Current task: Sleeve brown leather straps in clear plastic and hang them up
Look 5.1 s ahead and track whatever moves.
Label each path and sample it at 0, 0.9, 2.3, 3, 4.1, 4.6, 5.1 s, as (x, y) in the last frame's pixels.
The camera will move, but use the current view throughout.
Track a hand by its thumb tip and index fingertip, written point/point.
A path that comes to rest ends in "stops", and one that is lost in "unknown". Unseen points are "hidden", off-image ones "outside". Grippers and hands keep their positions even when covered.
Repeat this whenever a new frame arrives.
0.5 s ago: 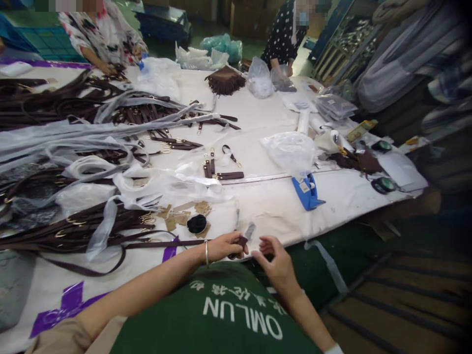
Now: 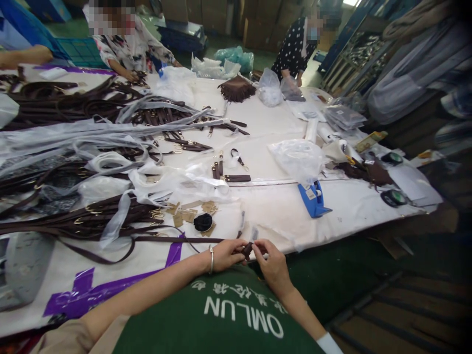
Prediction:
brown leather strap: (195, 240) (185, 247) (211, 199) (201, 239) stops
clear plastic sleeve: (254, 236) (252, 235) (241, 165) (231, 177) stops
brown leather strap: hidden hidden (212, 256) (199, 243) (187, 255) (178, 265) (181, 258)
clear plastic sleeve: hidden hidden (246, 215) (258, 213) (264, 222) stops
left hand: (246, 260)/(253, 252) (246, 252)/(242, 257) (233, 178)/(239, 168) (243, 241)/(244, 242) (247, 244)/(252, 242) (248, 246)/(250, 241) (245, 250)/(244, 252)
right hand: (255, 249)/(254, 245) (256, 249)/(257, 251) (244, 224)/(246, 225) (254, 219)/(255, 223) (260, 234)/(255, 241) (251, 243)/(249, 254) (255, 235)/(254, 240)

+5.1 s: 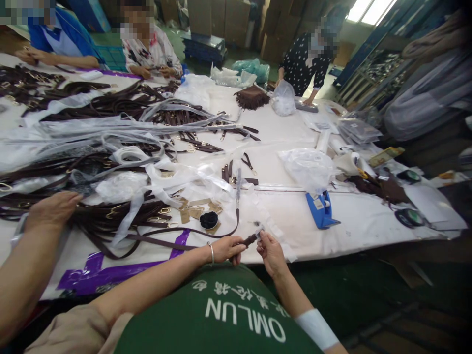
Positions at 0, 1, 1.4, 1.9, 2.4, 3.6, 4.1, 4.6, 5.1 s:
brown leather strap: (188, 248) (248, 239) (204, 237) (209, 236) (205, 242) (180, 259) (205, 244) (204, 245) (212, 234)
clear plastic sleeve: (270, 224) (269, 218) (269, 218) (268, 218) (267, 220) (266, 218) (265, 218) (261, 213) (253, 224)
left hand: (249, 247)/(248, 251) (247, 244)/(242, 246) (249, 242)/(244, 245) (251, 250)/(248, 249) (244, 252)/(237, 252) (244, 256)/(241, 261) (244, 255)/(241, 256) (245, 243)/(247, 242) (243, 243)/(246, 243)
right hand: (260, 234)/(259, 239) (254, 238)/(255, 241) (254, 241)/(254, 246) (250, 249)/(251, 252) (249, 249)/(250, 254) (247, 253)/(249, 257) (248, 252)/(251, 257) (246, 248)/(248, 252) (250, 213)/(249, 208)

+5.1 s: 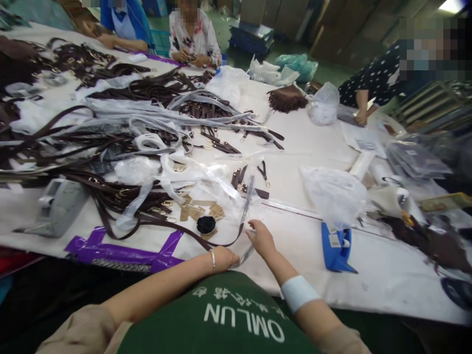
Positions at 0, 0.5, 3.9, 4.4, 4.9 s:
clear plastic sleeve: (250, 187) (249, 199) outside hidden hidden
clear plastic sleeve: (249, 246) (245, 223) outside hidden hidden
left hand: (232, 264)/(235, 264) (238, 244)/(239, 246) unknown

